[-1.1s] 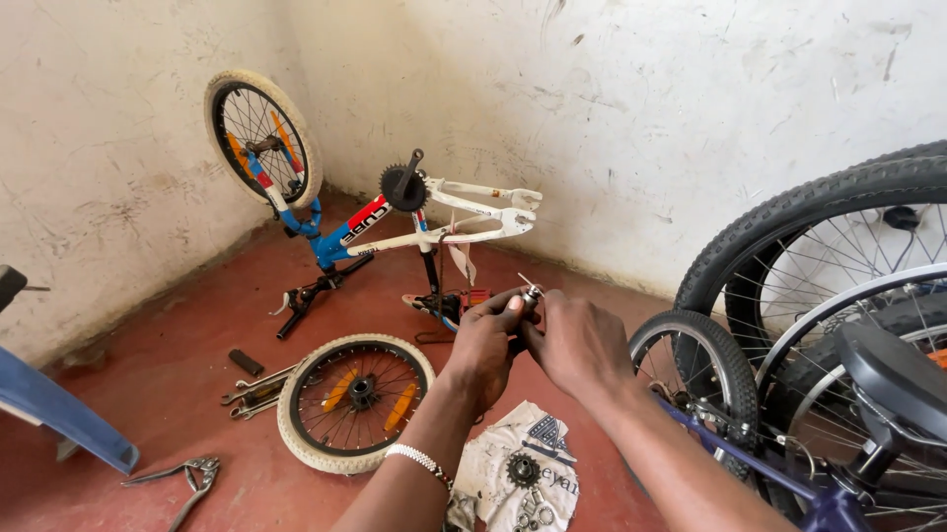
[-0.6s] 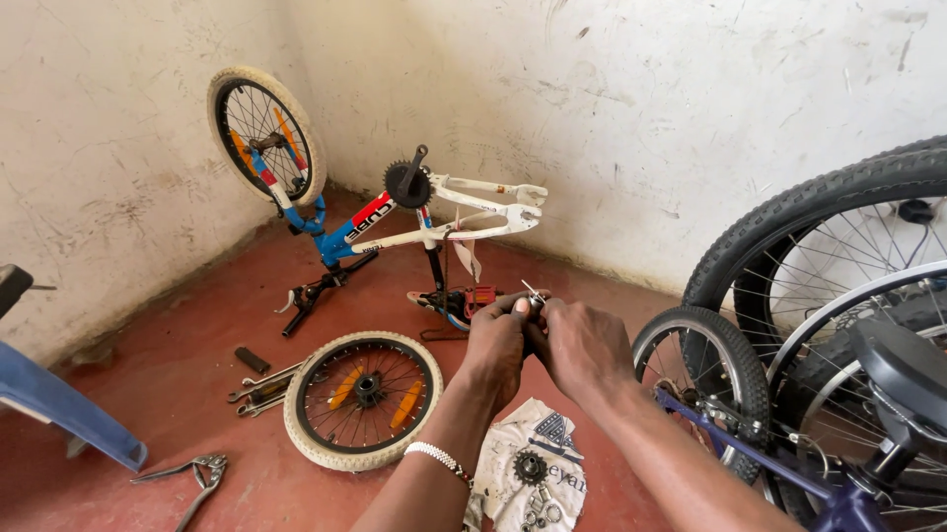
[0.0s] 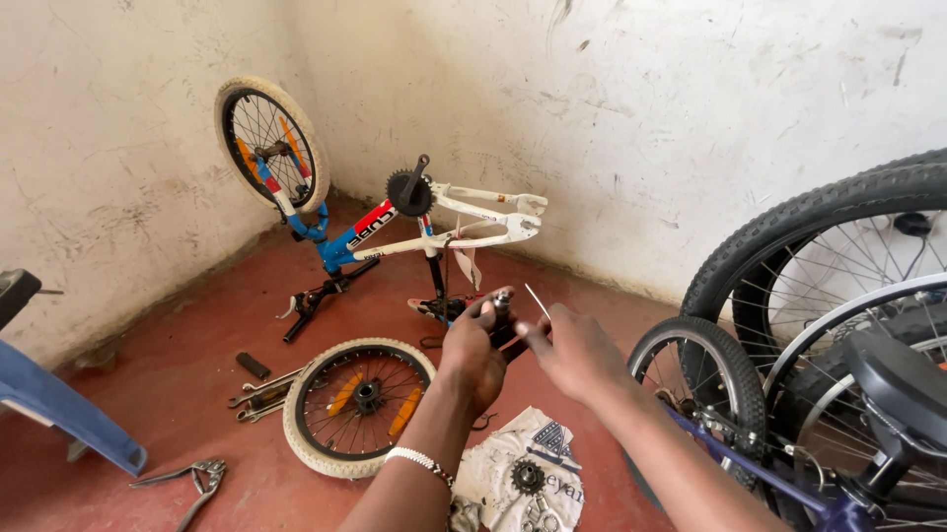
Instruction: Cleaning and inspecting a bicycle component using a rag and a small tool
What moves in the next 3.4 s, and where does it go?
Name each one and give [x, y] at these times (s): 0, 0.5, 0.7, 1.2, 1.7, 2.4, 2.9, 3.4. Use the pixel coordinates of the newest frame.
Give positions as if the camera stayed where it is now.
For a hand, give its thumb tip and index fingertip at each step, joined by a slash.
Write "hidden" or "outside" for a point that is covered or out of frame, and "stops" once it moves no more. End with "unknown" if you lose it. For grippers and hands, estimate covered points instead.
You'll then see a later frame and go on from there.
small cylindrical metal hub part: [502, 304] [481, 312] stops
thin metal pick tool: [539, 303] [513, 321] [510, 325] [504, 323] [530, 301] [489, 317] stops
left hand: [483, 300]/[505, 287] [461, 293]/[489, 292] [450, 303]/[484, 302] [457, 305]/[487, 305] [442, 288]/[480, 300] [446, 300]/[482, 291] [459, 300]/[495, 291] [460, 296]/[491, 289]
right hand: [531, 333]/[545, 345] [532, 338]/[526, 330] [534, 336]/[523, 331] [520, 338]/[517, 340] [542, 331]/[535, 320] [506, 336]/[518, 353] [492, 337]/[504, 357] [488, 336]/[494, 362]

